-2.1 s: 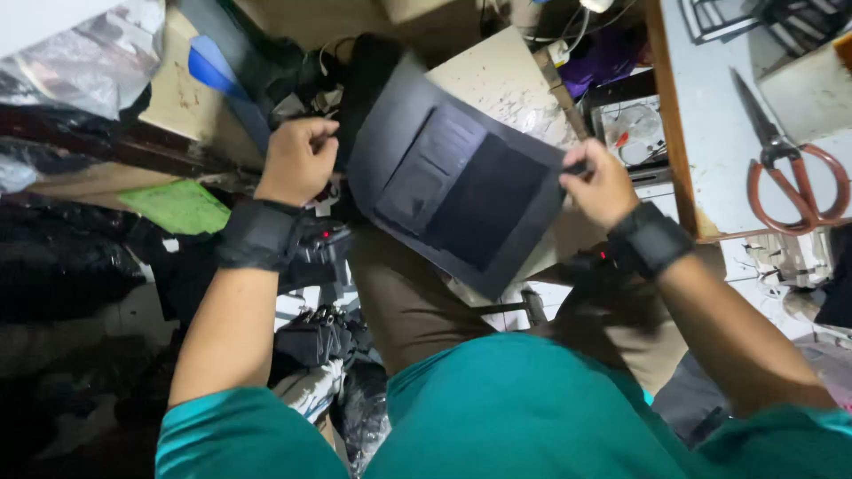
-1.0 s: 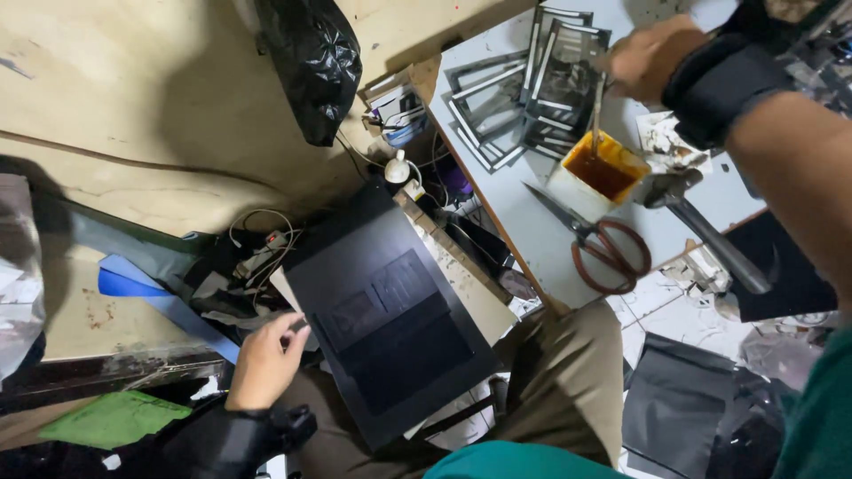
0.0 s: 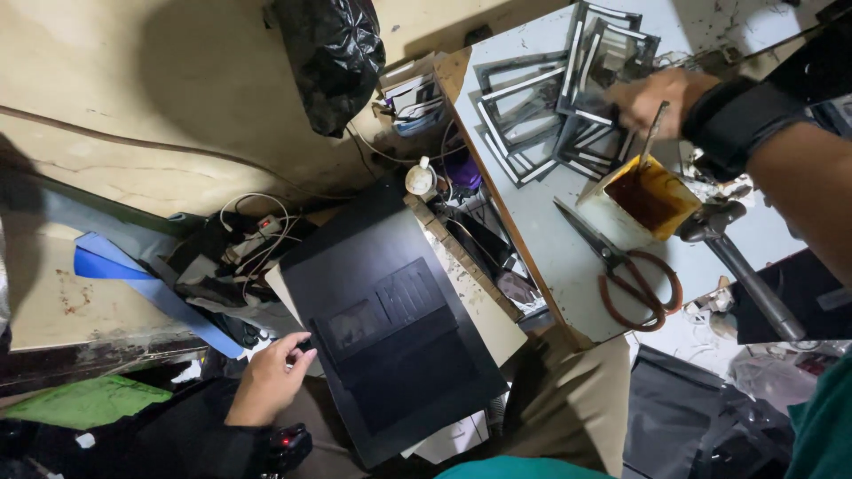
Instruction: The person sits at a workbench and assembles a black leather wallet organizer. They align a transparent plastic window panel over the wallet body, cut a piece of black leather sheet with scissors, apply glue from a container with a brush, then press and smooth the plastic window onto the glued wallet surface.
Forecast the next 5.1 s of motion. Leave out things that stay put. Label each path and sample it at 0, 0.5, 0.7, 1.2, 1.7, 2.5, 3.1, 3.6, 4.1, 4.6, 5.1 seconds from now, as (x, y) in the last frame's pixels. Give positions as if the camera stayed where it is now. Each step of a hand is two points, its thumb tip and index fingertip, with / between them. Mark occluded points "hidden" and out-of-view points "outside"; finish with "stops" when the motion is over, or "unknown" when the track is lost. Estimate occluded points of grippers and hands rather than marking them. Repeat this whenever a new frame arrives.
black-framed clear plastic window panel: (612, 73) (537, 230) (419, 476) outside outside outside outside (326, 440) (335, 432) (308, 443) (321, 429)
long white tape backing strip: hidden hidden hidden hidden hidden hidden hidden hidden (396, 344) (375, 346) (380, 340)
left hand: (313, 355)/(310, 338) (338, 335)/(339, 317) (340, 347)/(358, 332) (392, 446)/(389, 372) (396, 397)/(391, 379) (394, 378)/(396, 367) (393, 379)/(395, 372) (310, 355)/(317, 346) (336, 377)/(352, 359) (385, 407)/(395, 382) (388, 407)/(397, 386)

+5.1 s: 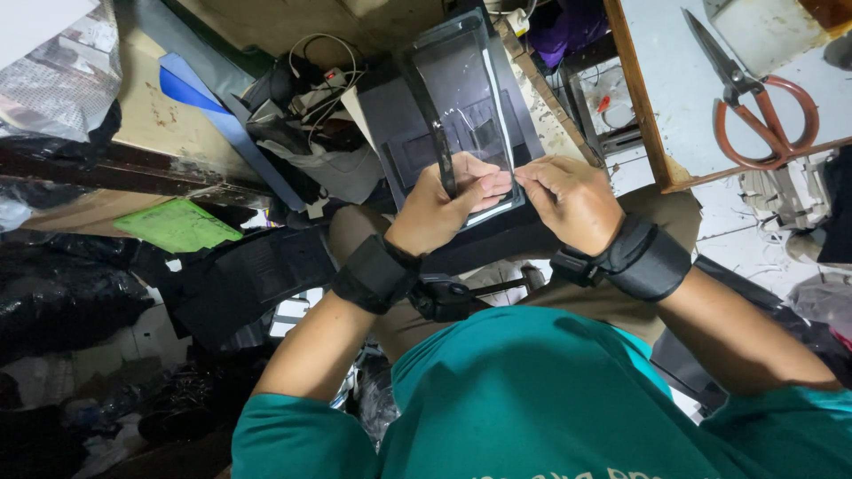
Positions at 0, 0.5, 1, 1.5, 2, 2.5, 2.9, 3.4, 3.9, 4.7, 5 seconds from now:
black-framed clear plastic window panel: (462, 126) (458, 124) (458, 125) (456, 127) (384, 116) (422, 100) (423, 121) (441, 131) (435, 127) (435, 124) (430, 120)
long white tape backing strip: (498, 109) (496, 111) (493, 114) (506, 137) (582, 184) (503, 225) (492, 259) stops
short white tape backing strip: (490, 212) (488, 212) (488, 211) (482, 212) (429, 171) (495, 170) (504, 154) (522, 160) (519, 160) (515, 160) (510, 160)
left hand: (494, 179)/(502, 169) (495, 180)/(500, 169) (494, 179)/(499, 168) (484, 177)/(492, 168) (414, 137)/(418, 137) (451, 133)/(466, 110) (492, 159)/(496, 147) (508, 201)/(484, 110) (498, 202)/(478, 116) (502, 196)/(481, 109) (499, 200)/(486, 120)
right hand: (519, 175)/(516, 176) (518, 178)/(518, 179) (517, 181)/(518, 179) (534, 169)/(534, 170) (581, 226)/(586, 217) (531, 232)/(517, 244) (530, 219)/(530, 202) (517, 190)/(515, 185) (514, 188)/(515, 185) (515, 187)/(517, 187) (511, 193)/(514, 187)

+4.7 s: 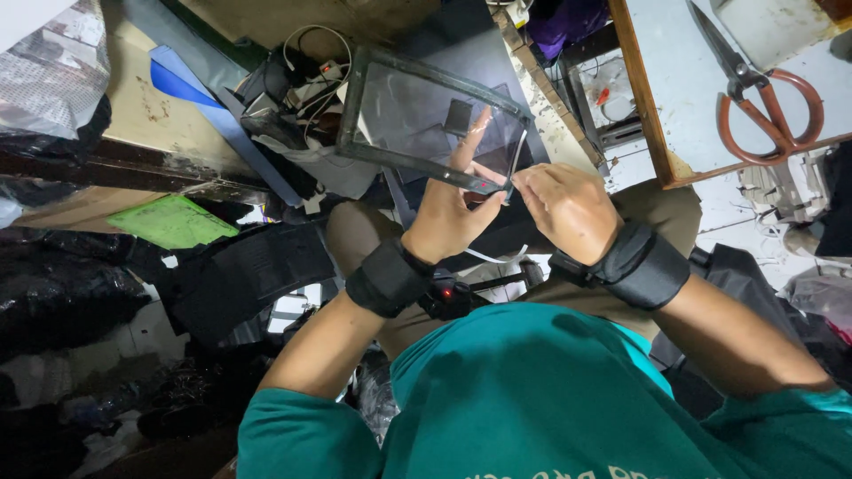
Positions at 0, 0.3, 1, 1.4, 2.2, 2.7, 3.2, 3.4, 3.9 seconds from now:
black-framed clear plastic window panel: (435, 120) (430, 116) (442, 131) (404, 128) (462, 135) (462, 136) (530, 162) (583, 150) (560, 211)
short white tape backing strip: (516, 156) (511, 156) (528, 173) (568, 234) hidden hidden hidden hidden hidden
left hand: (504, 192)/(482, 104) (500, 196)/(487, 115) (494, 195)/(484, 123) (473, 181)/(432, 99) (512, 199)/(501, 129) (509, 197)/(509, 159) (449, 190)/(447, 191) (418, 209)/(403, 200) (425, 219)/(414, 212)
right hand: (516, 183)/(518, 183) (513, 189)/(515, 183) (535, 188)/(537, 183) (585, 255)/(600, 254) (557, 252)/(548, 241) (545, 225)/(554, 200) (604, 185)/(603, 172) (635, 180)/(646, 169) (599, 209)/(609, 199)

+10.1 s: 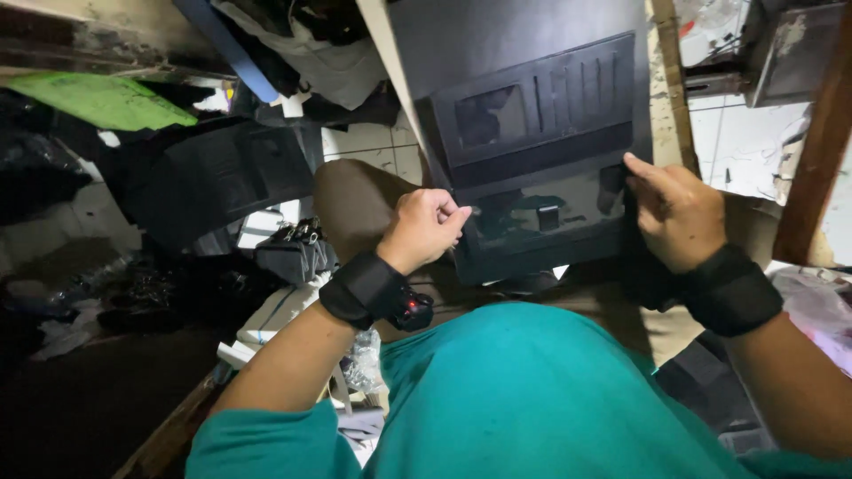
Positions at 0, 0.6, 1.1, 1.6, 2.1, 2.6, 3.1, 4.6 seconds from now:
black-framed clear plastic window panel: (547, 217) (540, 216) (537, 215) (545, 215) (543, 204) (548, 189) (538, 189) (549, 183)
left hand: (469, 208)/(454, 226) (463, 210)/(457, 223) (462, 211)/(455, 222) (464, 207)/(452, 226) (462, 204)/(456, 199) (478, 234)/(465, 173) (514, 245)/(534, 225) (554, 202)/(608, 180)
right hand: (637, 189)/(625, 159) (627, 186)/(618, 166) (624, 189)/(614, 163) (641, 190)/(627, 153) (624, 188)/(626, 148) (624, 189)/(629, 132) (590, 245)/(572, 220) unknown

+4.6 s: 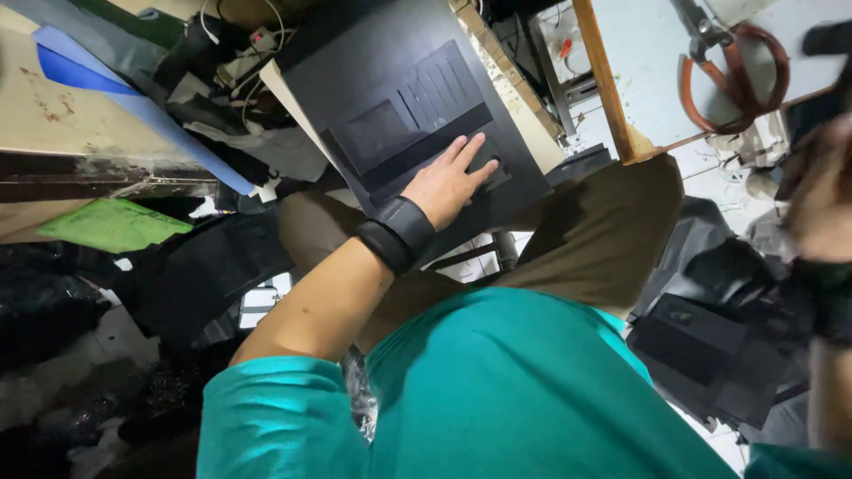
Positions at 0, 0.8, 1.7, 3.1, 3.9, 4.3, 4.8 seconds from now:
metal hammer: hidden (524, 143) (517, 204) (399, 194) (408, 224) (426, 237) (836, 49)
left hand: (463, 194)/(495, 163) (465, 205)/(492, 162) (449, 175)/(501, 147) (401, 243)/(388, 237) (382, 247)/(375, 248) (387, 246)/(380, 235) (402, 260)/(386, 241)

